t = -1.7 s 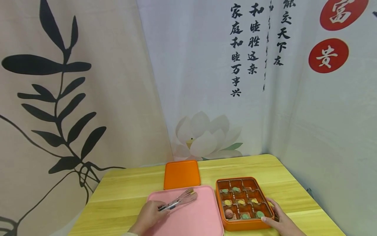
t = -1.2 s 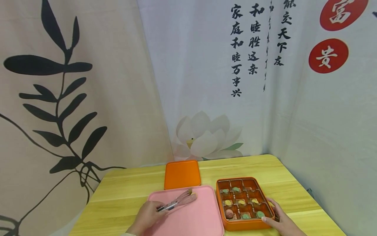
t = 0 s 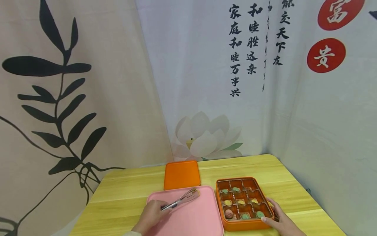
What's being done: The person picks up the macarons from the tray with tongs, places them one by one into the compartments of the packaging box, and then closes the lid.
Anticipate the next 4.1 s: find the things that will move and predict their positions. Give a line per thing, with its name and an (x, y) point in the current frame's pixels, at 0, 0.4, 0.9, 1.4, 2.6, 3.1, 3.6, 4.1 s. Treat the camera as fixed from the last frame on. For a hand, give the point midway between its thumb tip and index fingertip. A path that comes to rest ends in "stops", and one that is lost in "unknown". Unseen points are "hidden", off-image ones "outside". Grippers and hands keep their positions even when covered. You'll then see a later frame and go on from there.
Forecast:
metal tongs: (178, 200) (178, 200) (180, 199) (183, 195) (222, 179) (227, 180) (213, 178) (179, 174)
yellow macaron: (197, 193) (199, 192) (200, 192) (200, 188) (241, 176) (248, 189) stops
left hand: (167, 211) (167, 210) (167, 209) (170, 205) (209, 186) (215, 186) (201, 185) (170, 180)

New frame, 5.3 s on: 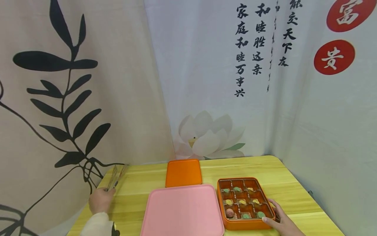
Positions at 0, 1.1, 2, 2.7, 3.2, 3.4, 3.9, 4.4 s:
metal tongs: (114, 182) (107, 193) (109, 195) (110, 186) (108, 200) stops
left hand: (108, 191) (104, 204) (104, 201) (113, 185) (133, 173) (139, 169) (150, 164) (160, 169)
right hand: (262, 205) (262, 205) (262, 205) (264, 195) (249, 172) (240, 163) (214, 157) (200, 165)

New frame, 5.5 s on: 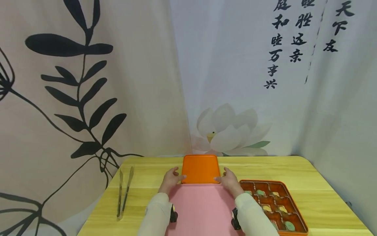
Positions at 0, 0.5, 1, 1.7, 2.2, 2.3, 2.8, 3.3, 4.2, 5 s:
orange box lid: (201, 169) (201, 169) (201, 169) (202, 169) (201, 167) (201, 167) (205, 167) (209, 172) (211, 170) (209, 165)
left hand: (178, 171) (179, 173) (180, 172) (179, 173) (179, 172) (179, 171) (182, 169) (185, 173) (187, 167) (186, 162)
right hand: (217, 172) (215, 173) (216, 171) (217, 173) (217, 173) (216, 173) (223, 169) (226, 170) (230, 168) (228, 164)

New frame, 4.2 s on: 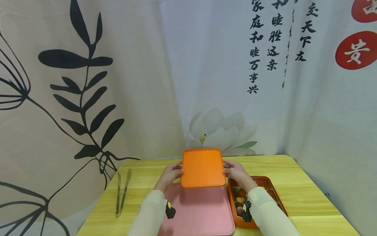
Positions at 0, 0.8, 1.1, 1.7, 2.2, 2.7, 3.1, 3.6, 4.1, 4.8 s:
orange box lid: (203, 168) (201, 163) (202, 161) (204, 159) (205, 161) (208, 165) (208, 164) (213, 162) (226, 164) (238, 173)
left hand: (181, 165) (180, 161) (180, 160) (181, 160) (184, 160) (185, 162) (186, 163) (191, 161) (204, 166) (216, 178)
right hand: (219, 165) (217, 161) (218, 159) (218, 157) (219, 160) (222, 163) (222, 163) (230, 161) (242, 168) (257, 181)

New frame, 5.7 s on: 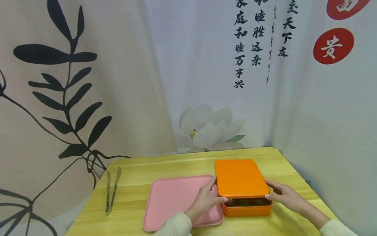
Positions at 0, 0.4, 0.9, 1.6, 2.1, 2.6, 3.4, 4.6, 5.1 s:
orange box lid: (240, 178) (243, 184) stops
left hand: (218, 185) (221, 192) stops
right hand: (261, 187) (264, 192) stops

